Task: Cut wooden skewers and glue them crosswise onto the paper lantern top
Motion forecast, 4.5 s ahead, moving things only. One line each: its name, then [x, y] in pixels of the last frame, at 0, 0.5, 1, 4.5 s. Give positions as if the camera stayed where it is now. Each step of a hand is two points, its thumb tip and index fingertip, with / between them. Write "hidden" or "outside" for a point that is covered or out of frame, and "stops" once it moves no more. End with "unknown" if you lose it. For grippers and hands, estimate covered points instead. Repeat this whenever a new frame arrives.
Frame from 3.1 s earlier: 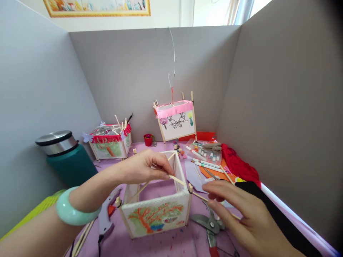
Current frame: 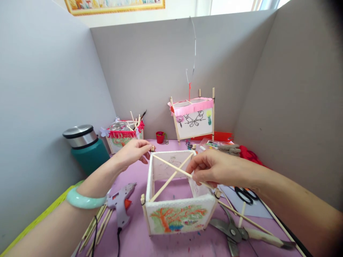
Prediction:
red-handled pruning shears: [236, 236] [236, 236] [236, 236] outside
wooden skewer: [182, 171] [178, 173] [179, 174] outside
left hand: [156, 147]/[155, 152] [156, 147]/[155, 152] [155, 143]/[156, 141] outside

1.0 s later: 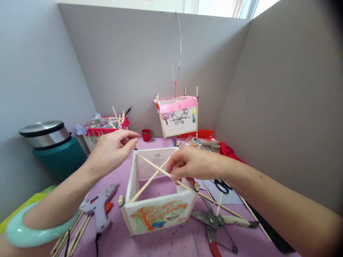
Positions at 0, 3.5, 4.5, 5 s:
red-handled pruning shears: [214, 226] outside outside outside
wooden skewer: [162, 171] outside outside outside
left hand: [139, 141]/[139, 139] outside [163, 238]/[152, 227] unknown

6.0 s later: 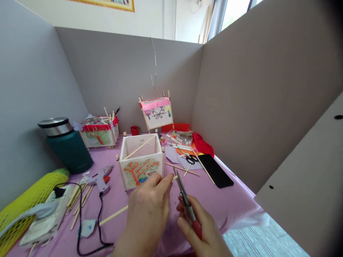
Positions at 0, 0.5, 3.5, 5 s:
red-handled pruning shears: [186, 202] [184, 201] [179, 181] [179, 181]
wooden skewer: [139, 201] [143, 197] [196, 208] [140, 138]
left hand: [166, 185]/[174, 177] [168, 185]/[176, 178] [190, 215]/[205, 211] [139, 137]/[144, 139]

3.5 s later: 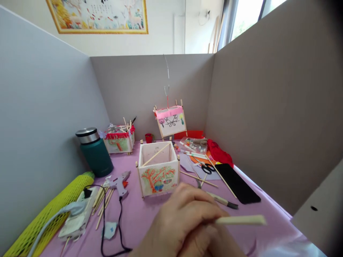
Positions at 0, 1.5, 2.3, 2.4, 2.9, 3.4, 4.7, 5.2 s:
wooden skewer: [220, 221] [156, 145] [159, 150] [160, 151] [162, 155] [161, 154] [161, 152] [158, 150]
left hand: [215, 226]/[231, 224] [156, 145]/[160, 147] [156, 147]/[160, 150] [156, 148]/[160, 152] [156, 149]/[159, 153] [156, 149]/[160, 151] [169, 153]/[173, 156] [138, 140]/[139, 141]

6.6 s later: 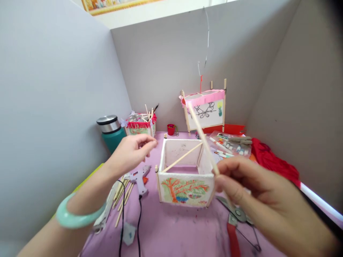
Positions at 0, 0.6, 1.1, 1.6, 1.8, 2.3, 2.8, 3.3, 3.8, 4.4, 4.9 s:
wooden skewer: [204, 139] [87, 249] outside outside outside outside outside outside outside outside outside
lilac hot glue gun: [139, 178] [139, 178] [121, 176] outside outside outside outside outside outside outside outside
left hand: [157, 146]/[157, 149] [84, 230]/[100, 216] [103, 239]/[116, 236] outside outside outside outside outside outside outside outside
right hand: [213, 178]/[211, 180] [141, 199]/[139, 191] [122, 190]/[128, 169] outside outside outside outside outside outside outside outside

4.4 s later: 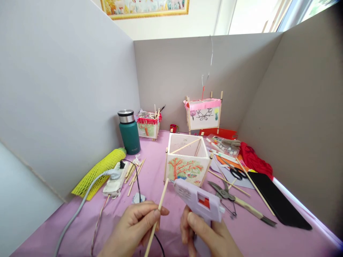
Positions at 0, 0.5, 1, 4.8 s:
wooden skewer: [156, 218] [153, 217] [152, 217] [142, 172]
left hand: [162, 208]/[168, 215] [156, 207]/[163, 218] [155, 208]/[163, 220] [141, 164]/[142, 172]

